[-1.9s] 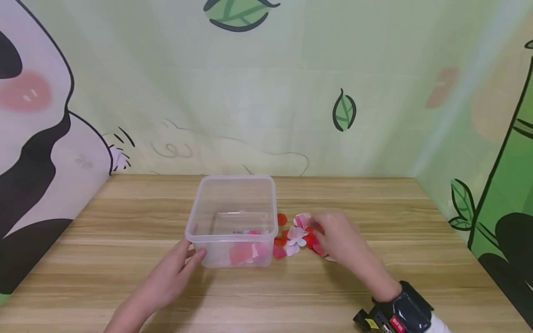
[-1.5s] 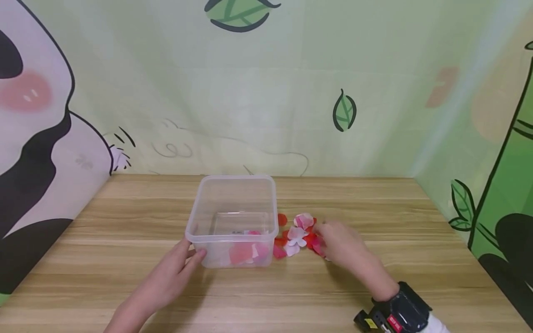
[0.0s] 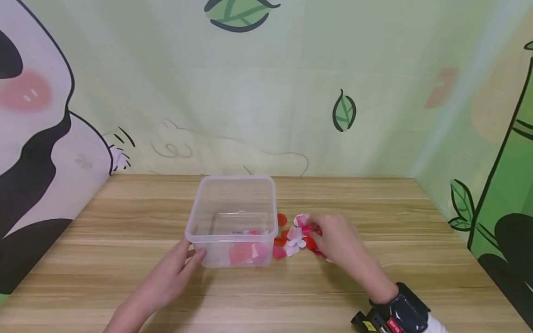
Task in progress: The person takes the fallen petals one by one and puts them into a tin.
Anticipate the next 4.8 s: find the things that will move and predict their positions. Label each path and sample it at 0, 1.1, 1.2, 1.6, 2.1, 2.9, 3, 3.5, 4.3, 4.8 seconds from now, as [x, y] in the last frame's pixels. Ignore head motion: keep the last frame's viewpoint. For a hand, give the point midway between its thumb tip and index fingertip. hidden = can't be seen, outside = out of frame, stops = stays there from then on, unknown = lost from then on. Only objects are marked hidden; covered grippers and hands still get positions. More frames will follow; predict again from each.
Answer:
bright pink petal: [306, 229] [271, 220] [268, 222] [263, 222] [260, 251] stops
right hand: [300, 226] [270, 215] [266, 216] [261, 217] [265, 213] [303, 226] [305, 231] [304, 243] stops

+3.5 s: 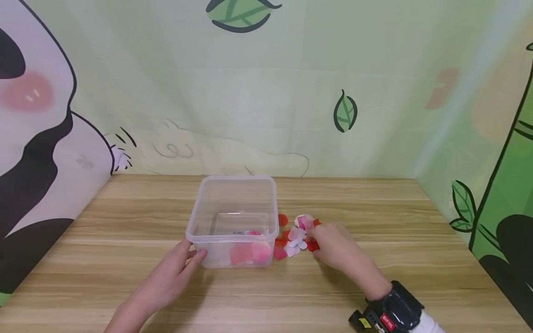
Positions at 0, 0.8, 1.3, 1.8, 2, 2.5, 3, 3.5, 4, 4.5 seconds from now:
red petal: [312, 245] [312, 246] [313, 245] [314, 232] [309, 226] [300, 213] [277, 210] [266, 222] hidden hidden
right hand: [305, 243] [305, 242] [305, 240] [305, 227] [301, 223] [293, 214] [272, 211] [265, 214] [283, 209] [301, 223]

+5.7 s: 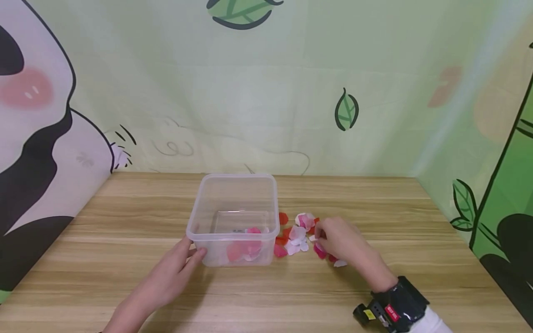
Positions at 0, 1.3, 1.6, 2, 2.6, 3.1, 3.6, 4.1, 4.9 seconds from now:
small white petal: [314, 238] [278, 213] [268, 216] hidden hidden hidden hidden hidden hidden
deep pink petal: [333, 258] [333, 258] [333, 258] [333, 258] [333, 258] [333, 258] [333, 258] [333, 248] [322, 232]
right hand: [309, 235] [280, 214] [272, 216] [269, 216] [288, 217] [311, 240] [327, 253] [323, 246] [311, 231]

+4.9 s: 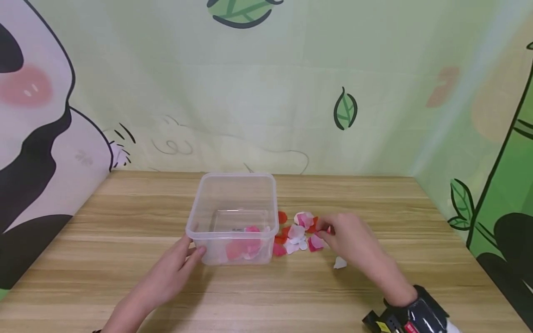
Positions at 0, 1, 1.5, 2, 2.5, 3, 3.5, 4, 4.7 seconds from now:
deep pink petal: [321, 230] [272, 215] [263, 217] hidden hidden hidden hidden hidden hidden
white petal: [340, 264] [340, 264] [340, 264] [340, 264] [340, 264] [340, 264] [336, 264] [321, 241] [283, 214]
right hand: [310, 229] [275, 216] [265, 218] [278, 217] [304, 225] [325, 247] [328, 252] [317, 237] [280, 213]

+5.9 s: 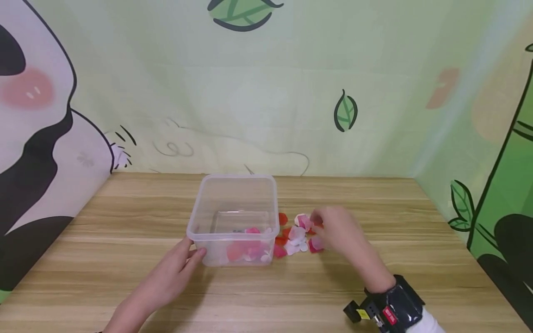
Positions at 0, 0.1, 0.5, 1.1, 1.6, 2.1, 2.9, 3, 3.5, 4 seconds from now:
translucent pale pink petal: [316, 242] [316, 242] [317, 242] [316, 230] [291, 208] [268, 223] hidden hidden hidden hidden
right hand: [304, 221] [307, 227] [311, 232] [307, 223] [286, 209] [267, 219] [290, 207] [291, 210] [295, 225] [295, 227]

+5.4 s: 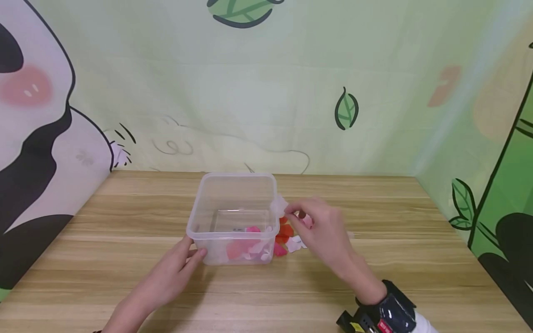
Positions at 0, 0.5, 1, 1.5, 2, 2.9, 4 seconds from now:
magenta petal: [314, 244] [314, 244] [314, 244] [314, 242] [313, 243] [296, 212] hidden
right hand: [281, 212] [278, 212] [297, 220] [307, 243] [309, 242] [293, 218] [275, 214]

